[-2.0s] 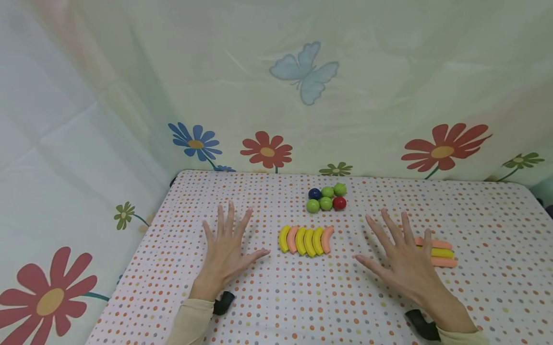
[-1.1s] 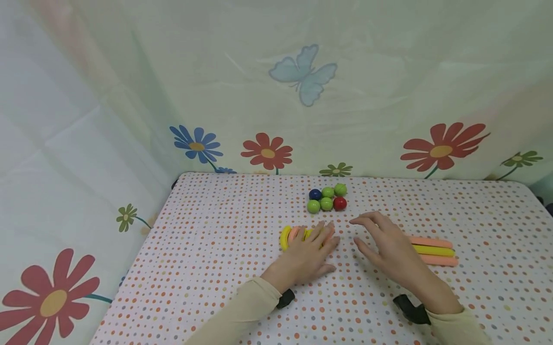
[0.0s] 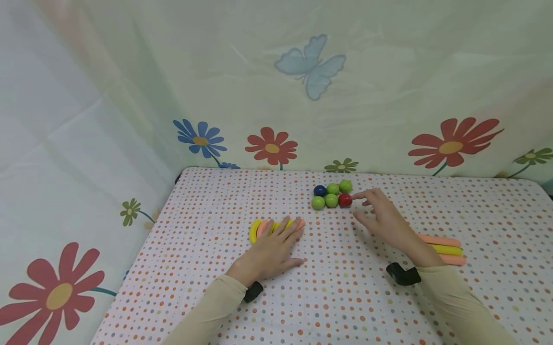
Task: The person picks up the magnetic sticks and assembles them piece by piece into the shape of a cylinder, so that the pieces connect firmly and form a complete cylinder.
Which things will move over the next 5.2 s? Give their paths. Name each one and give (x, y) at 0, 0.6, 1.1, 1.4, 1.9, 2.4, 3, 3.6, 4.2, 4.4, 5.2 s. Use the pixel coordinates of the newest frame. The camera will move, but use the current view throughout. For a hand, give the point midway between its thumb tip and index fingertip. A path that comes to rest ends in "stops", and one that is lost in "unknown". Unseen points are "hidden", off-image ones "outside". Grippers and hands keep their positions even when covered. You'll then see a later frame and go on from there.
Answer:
red magnetic ball: (345, 200) (345, 202) (345, 215) (337, 226) (340, 235) (337, 236) (348, 236) (369, 237) (370, 236) (370, 235) (366, 234)
green magnetic ball: (318, 202) (318, 202) (318, 202) (318, 202) (318, 202) (318, 202) (318, 202) (321, 202) (317, 224) (318, 231) (329, 230)
pink curved stick: (297, 228) (306, 226) (319, 239) (318, 237) (320, 234) (321, 235) (329, 236) (347, 233) (347, 230) stops
left hand: (316, 243) (319, 230) (329, 240) (328, 237) (333, 235) (333, 235) (335, 231) (332, 204) (330, 226) (331, 233) (342, 234)
right hand: (365, 206) (355, 202) (352, 215) (346, 229) (348, 238) (344, 239) (355, 241) (377, 241) (376, 239) (376, 238) (372, 236)

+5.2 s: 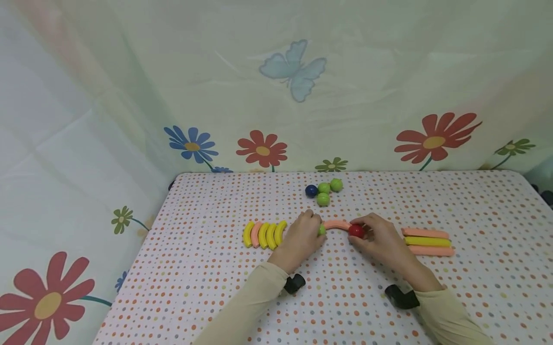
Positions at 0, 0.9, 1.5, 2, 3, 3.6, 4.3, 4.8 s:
red magnetic ball: (356, 231) (361, 238) (364, 243) (363, 243) (355, 245) hidden hidden (370, 254)
green magnetic ball: (321, 229) (318, 231) (332, 221) (332, 221) (325, 221) (325, 222) (326, 223) (343, 224)
pink curved stick: (337, 224) (338, 228) (351, 224) (350, 224) (343, 225) (342, 226) (341, 226) (358, 229)
yellow curved stick: (278, 233) (278, 233) (288, 227) (298, 233) (313, 225) (313, 225) (314, 225) (324, 225)
left hand: (334, 232) (331, 229) (299, 224) (308, 234) (325, 227) (325, 228) (325, 229) (327, 215)
right hand: (362, 232) (348, 228) (365, 226) (366, 227) (351, 225) (333, 222) (342, 219) (359, 223)

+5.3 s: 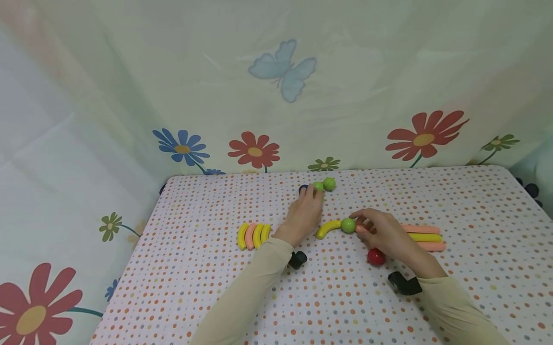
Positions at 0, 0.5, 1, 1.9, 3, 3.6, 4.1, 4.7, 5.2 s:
red magnetic ball: (376, 257) (376, 256) (375, 256) (362, 256) (353, 257) stops
green magnetic ball: (315, 204) (314, 210) (313, 215) (306, 229) (309, 224) stops
yellow curved stick: (264, 234) (264, 234) (264, 234) (264, 234) (264, 234) (279, 234) (292, 235) (298, 232) (300, 230)
left hand: (333, 200) (332, 201) (326, 219) (319, 229) (315, 220) (286, 229) (303, 238) (312, 233) (314, 231)
right hand: (365, 224) (366, 226) (366, 227) (366, 225) (362, 226) (362, 225) (362, 225) (365, 223) (357, 261)

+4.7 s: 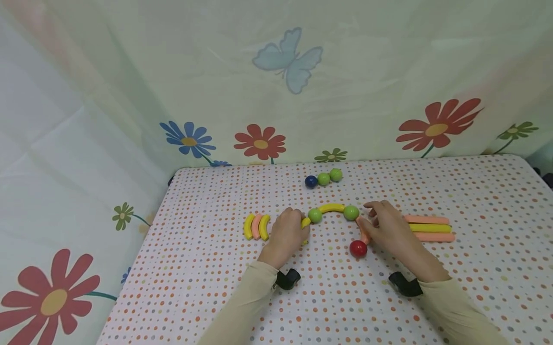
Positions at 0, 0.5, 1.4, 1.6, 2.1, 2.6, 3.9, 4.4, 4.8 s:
red magnetic ball: (358, 248) (355, 249) (305, 246) stops
green magnetic ball: (351, 213) (352, 214) hidden hidden hidden (344, 241) stops
pink curved stick: (364, 230) (362, 225) hidden hidden hidden (325, 255) stops
yellow curved stick: (332, 207) (334, 207) (336, 219) (336, 218) (333, 215) (336, 224) stops
right hand: (373, 215) (363, 252) (316, 246) (315, 245) (318, 239) (325, 214) (332, 217) (357, 251) (353, 249)

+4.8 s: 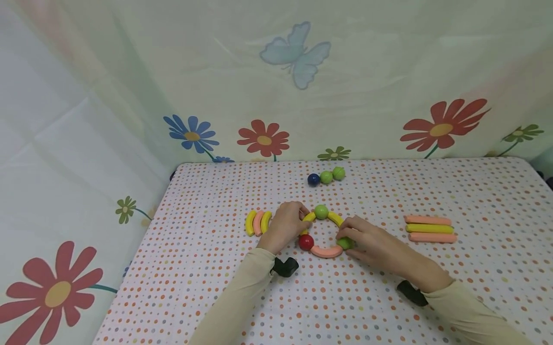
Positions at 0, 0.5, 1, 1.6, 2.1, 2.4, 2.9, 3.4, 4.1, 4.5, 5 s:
pink straight stick: (429, 220) (429, 220) (429, 220) (425, 221) (420, 216) (389, 212) (325, 193) (323, 193) (322, 199) stops
right hand: (354, 248) (353, 249) (360, 242) (431, 219) (421, 215) (387, 210) (335, 189) (335, 188) (333, 198) (366, 202) (440, 221)

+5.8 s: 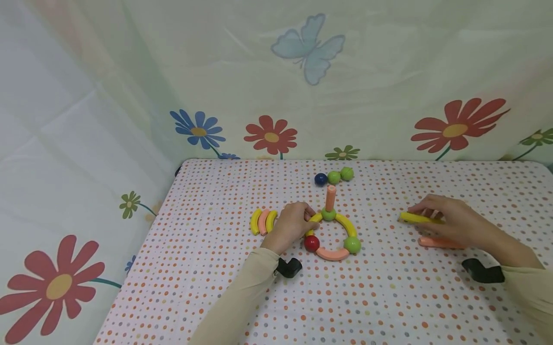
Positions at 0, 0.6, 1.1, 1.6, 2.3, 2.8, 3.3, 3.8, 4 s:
yellow straight stick: (420, 219) (363, 230) (362, 233) (357, 231) (357, 234) (357, 234) (357, 234) (357, 234) hidden
pink straight stick: (442, 242) (442, 242) (442, 242) (442, 242) (442, 242) (448, 243) (416, 222) (348, 193) (318, 213)
right hand: (425, 220) (376, 230) (375, 232) (369, 232) (435, 232) (454, 242) (413, 220) (348, 201) (324, 218)

